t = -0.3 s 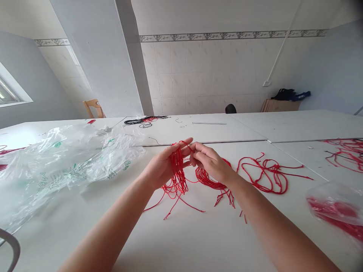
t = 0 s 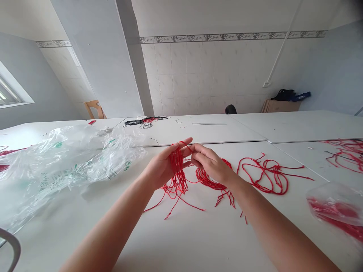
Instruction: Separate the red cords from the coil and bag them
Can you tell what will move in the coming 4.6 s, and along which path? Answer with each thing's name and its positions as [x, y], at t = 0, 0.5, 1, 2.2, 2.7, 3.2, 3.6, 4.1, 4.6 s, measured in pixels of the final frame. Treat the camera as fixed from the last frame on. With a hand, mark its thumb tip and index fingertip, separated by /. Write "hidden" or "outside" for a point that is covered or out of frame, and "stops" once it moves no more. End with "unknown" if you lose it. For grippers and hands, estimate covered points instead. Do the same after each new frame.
right hand: [193, 153]/[189, 160] [187, 149]/[185, 155] [197, 138]/[183, 154] [187, 158]/[184, 164] [192, 146]/[192, 152] [224, 124]/[209, 128] [201, 140]/[193, 150] [182, 160]/[179, 162] [227, 125]/[213, 133]

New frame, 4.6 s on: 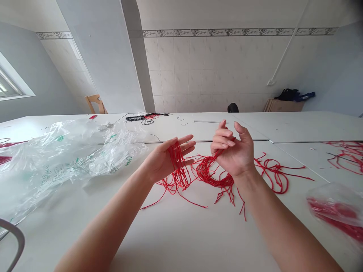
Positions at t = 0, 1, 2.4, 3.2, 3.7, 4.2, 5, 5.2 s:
bundle of red cords: [179, 168] [180, 167] [202, 167] [236, 153] [193, 162] [235, 149] [202, 170] [221, 153]
left hand: [178, 139]/[191, 136] [181, 140]/[195, 139] [179, 141]/[195, 139] [165, 132]/[176, 126] [178, 140]/[191, 137] [175, 138]/[188, 133] [178, 138]/[193, 138] [176, 136]/[191, 136]
right hand: [231, 122]/[216, 130] [212, 132]/[214, 139] [201, 139]/[203, 148] [261, 109]/[255, 108] [177, 158]/[179, 161] [255, 114]/[256, 120] [188, 149]/[194, 156] [224, 129]/[228, 135]

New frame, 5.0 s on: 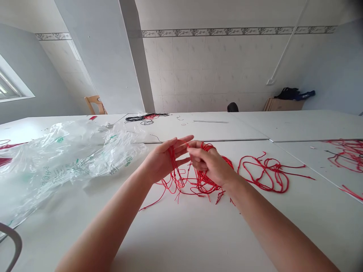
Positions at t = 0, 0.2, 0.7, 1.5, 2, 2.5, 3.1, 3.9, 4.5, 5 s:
bundle of red cords: [202, 170] [222, 153] [220, 160] [220, 150] [235, 151] [196, 170] [245, 145] [188, 172] [196, 162] [174, 161]
left hand: [178, 138]/[193, 137] [176, 136]/[191, 136] [175, 135]/[190, 135] [176, 136]/[191, 138] [164, 129]/[178, 127] [182, 139]/[195, 141] [171, 132]/[187, 133] [177, 138]/[189, 160] [165, 127]/[183, 158] [152, 116]/[166, 131]
right hand: [188, 148]/[194, 156] [224, 128]/[228, 135] [218, 126]/[213, 127] [229, 126]/[229, 129] [243, 115]/[241, 116] [175, 156]/[183, 163] [275, 108]/[271, 112] [179, 149]/[180, 161] [171, 150]/[186, 143] [156, 137]/[162, 140]

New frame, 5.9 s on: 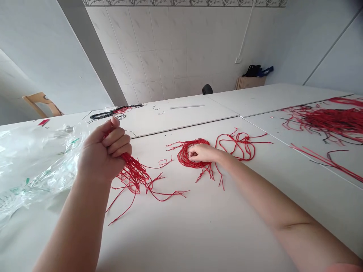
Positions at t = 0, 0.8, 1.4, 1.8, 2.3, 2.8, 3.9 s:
bundle of red cords: [130, 166] [125, 165] [123, 167] [121, 168] [122, 167] [131, 171] [144, 166]
single red cord: hidden hidden [211, 166] [212, 141] [191, 116] [176, 126] hidden
left hand: [116, 125]/[114, 124] [101, 123]/[97, 122] [101, 122]/[95, 122] [100, 123]/[93, 122] [102, 124]/[97, 124] [126, 128]/[127, 132] [143, 132]/[155, 126]
right hand: [194, 159]/[195, 161] [198, 155]/[202, 158] [190, 154]/[194, 157] [215, 115]/[218, 120] [192, 95]/[195, 103] [175, 104]/[180, 110] [155, 146]/[153, 144]

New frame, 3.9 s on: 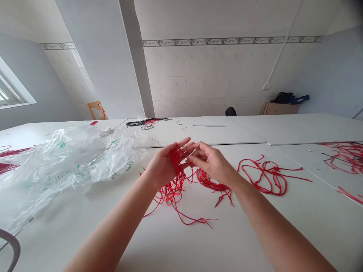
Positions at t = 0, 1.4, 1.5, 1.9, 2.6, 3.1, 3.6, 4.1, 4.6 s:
bundle of red cords: [175, 172] [177, 173] [178, 173] [180, 172] [182, 169] [184, 170] stops
left hand: [178, 143]/[189, 139] [179, 141]/[194, 143] [178, 141]/[193, 144] [179, 140]/[193, 143] [179, 140]/[195, 145] [180, 141]/[197, 145] [180, 141]/[197, 146] [181, 150]/[198, 145] [181, 151]/[195, 146]
right hand: [187, 156]/[185, 154] [182, 159]/[183, 161] [184, 155]/[186, 159] [182, 158]/[184, 161] [183, 157]/[182, 159] [181, 160]/[182, 160] [181, 159]/[179, 158] [180, 158]/[181, 162] [184, 155]/[180, 156]

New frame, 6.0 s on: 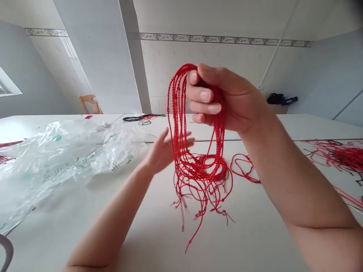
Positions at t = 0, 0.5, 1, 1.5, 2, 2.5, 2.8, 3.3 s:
bundle of red cords: [196, 144] [211, 145] [217, 146] [193, 177] [199, 175] [207, 153] [211, 149] [205, 182]
small clear plastic bag: hidden hidden hidden hidden [136, 141] [130, 140] [131, 138] [195, 176]
left hand: [170, 126]/[191, 137] [198, 157]/[224, 169] [203, 158]/[196, 169] [189, 178]/[181, 189] [159, 148]/[157, 147] [119, 145]/[116, 149] [116, 140]/[115, 122] [183, 174]/[195, 140]
right hand: [189, 68]/[187, 92] [234, 106]/[236, 111] [245, 127]/[251, 123] [182, 156]/[180, 160] [183, 169]/[190, 170] [202, 137]/[205, 145] [212, 131]/[212, 136] [184, 176]/[191, 180]

